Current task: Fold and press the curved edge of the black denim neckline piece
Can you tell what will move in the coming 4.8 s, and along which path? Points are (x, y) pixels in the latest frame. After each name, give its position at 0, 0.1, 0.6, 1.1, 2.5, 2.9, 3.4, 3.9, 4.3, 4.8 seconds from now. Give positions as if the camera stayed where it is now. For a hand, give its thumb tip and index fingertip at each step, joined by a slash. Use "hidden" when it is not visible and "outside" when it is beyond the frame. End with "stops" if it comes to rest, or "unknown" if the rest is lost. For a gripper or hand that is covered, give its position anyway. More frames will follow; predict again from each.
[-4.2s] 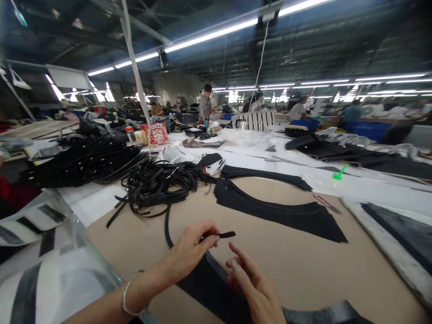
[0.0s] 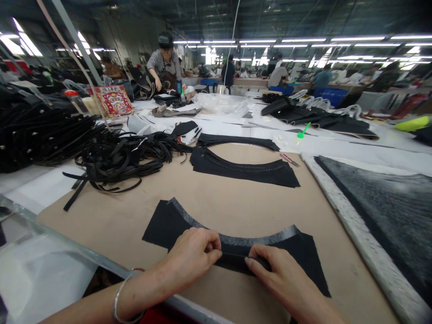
narrow black fabric strip: (233, 258) (231, 254) (228, 244) (229, 244) (231, 249) (228, 245) stops
left hand: (216, 252)/(218, 257) (215, 248)/(217, 252) (211, 236)/(215, 239) (214, 238)/(215, 240) (216, 237)/(226, 236) (223, 259)/(241, 251) (221, 262)/(246, 249) (225, 260)/(245, 250) (231, 257)/(248, 250) (238, 269)/(250, 252)
right hand: (250, 258)/(252, 269) (248, 255)/(249, 262) (244, 243)/(244, 254) (245, 242)/(245, 253) (246, 244)/(250, 250) (258, 245)/(266, 253) (270, 243)/(274, 251) (283, 242)/(291, 245) (294, 237)/(293, 242) (293, 237)/(295, 243)

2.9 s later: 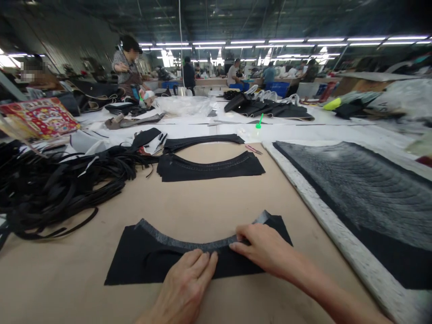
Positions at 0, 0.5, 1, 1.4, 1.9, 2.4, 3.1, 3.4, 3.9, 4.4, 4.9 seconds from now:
narrow black fabric strip: (205, 254) (206, 252) (206, 252) (205, 252) (205, 252) (204, 252) (214, 252) (202, 254) stops
left hand: (201, 272)/(218, 256) (201, 274)/(223, 252) (206, 271)/(224, 252) (210, 265)/(225, 252) (219, 276)/(228, 254) (219, 278)/(226, 253) (215, 276)/(219, 250) (176, 262)/(190, 248) (167, 250)/(170, 240) (158, 245)/(163, 241) (161, 243)/(161, 238)
right hand: (235, 243)/(243, 248) (245, 237)/(250, 243) (256, 231)/(263, 231) (265, 223)/(264, 228) (264, 223)/(267, 228) (268, 221)/(269, 226) (245, 230)/(246, 227) (215, 258)/(202, 256) (220, 258)/(199, 255) (222, 258)/(199, 255) (219, 259)/(194, 253)

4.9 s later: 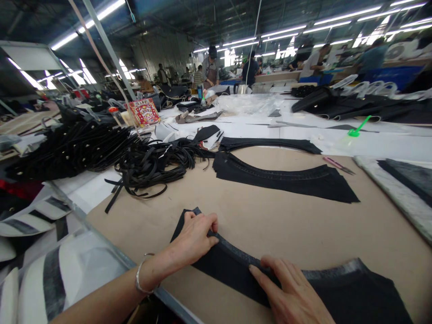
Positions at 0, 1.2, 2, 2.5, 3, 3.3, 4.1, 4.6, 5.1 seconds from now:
narrow black fabric strip: (259, 273) (261, 269) (269, 271) (269, 269) (267, 268) (262, 267) (257, 265) stops
left hand: (214, 238)/(214, 234) (201, 220)/(200, 221) (198, 221)/(198, 222) (196, 220)/(198, 222) (199, 221)/(199, 221) (199, 221)/(199, 220) (194, 214)/(196, 217) stops
right hand: (280, 291)/(249, 267) (236, 270)/(222, 248) (232, 269)/(222, 248) (235, 262)/(222, 249) (235, 261)/(222, 248) (221, 254)/(208, 231) (218, 252)/(207, 232) stops

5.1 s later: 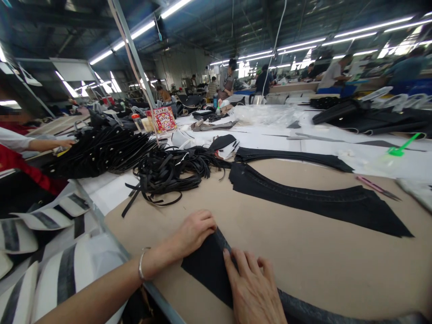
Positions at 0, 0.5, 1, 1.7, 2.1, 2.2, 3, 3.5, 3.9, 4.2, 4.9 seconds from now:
black denim neckline piece: (286, 310) (286, 310) (276, 303) (273, 302) (272, 302) (273, 302) (277, 310) (276, 316) (273, 313) (276, 317) (277, 323)
left hand: (213, 227)/(215, 233) (208, 223)/(216, 222) (212, 236)/(215, 237) (206, 231)/(213, 237) (199, 222)/(207, 226) (198, 219)/(205, 222) (204, 238)/(218, 242) (207, 242)/(223, 246) (222, 252)/(234, 261) (221, 254)/(234, 265) (217, 273)/(248, 277)
right hand: (237, 278)/(225, 251) (232, 268)/(222, 248) (223, 246)/(221, 241) (229, 257)/(216, 248) (230, 259)/(217, 240) (229, 259)/(217, 239) (236, 263)/(222, 255) (239, 267)/(229, 266) (240, 269)/(235, 266) (246, 276)/(238, 276) (268, 296)/(257, 301)

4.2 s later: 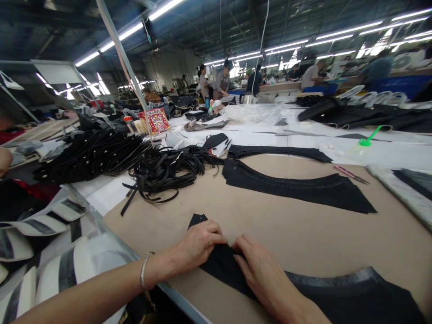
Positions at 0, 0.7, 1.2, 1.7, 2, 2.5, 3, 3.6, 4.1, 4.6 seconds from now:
black denim neckline piece: (266, 288) (268, 293) (265, 293) (269, 294) (269, 294) (262, 299) (269, 303) (278, 312) (263, 301) (258, 295)
left hand: (217, 239)/(229, 248) (213, 255)/(241, 255) (232, 263)/(250, 261) (239, 284)/(257, 271) (240, 287)/(250, 271) (244, 273)/(257, 272) (240, 289)/(263, 280) (258, 300)/(285, 291) (255, 294)/(277, 288) (257, 291)/(285, 292)
right hand: (239, 256)/(233, 256) (258, 269)/(249, 275) (270, 280)/(258, 281) (280, 284)/(270, 289) (288, 290)/(273, 288) (263, 280)/(256, 285) (286, 294)/(278, 301) (305, 308)/(293, 310) (300, 306)/(291, 311) (307, 311)/(299, 316)

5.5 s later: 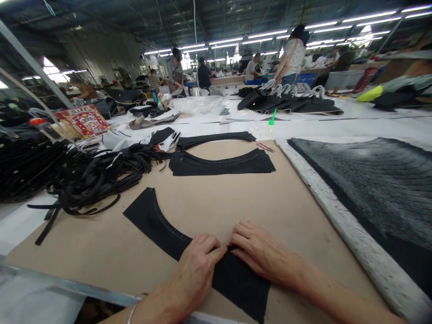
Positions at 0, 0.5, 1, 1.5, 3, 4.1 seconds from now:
left hand: (216, 255)/(231, 254) (220, 257)/(237, 248) (225, 257)/(240, 250) (227, 256)/(245, 247) (233, 259)/(252, 246) (236, 259)/(252, 244)
right hand: (234, 251)/(233, 252) (250, 250)/(248, 255) (255, 250)/(249, 254) (257, 250)/(251, 249) (282, 251)/(258, 244) (281, 269)/(255, 243)

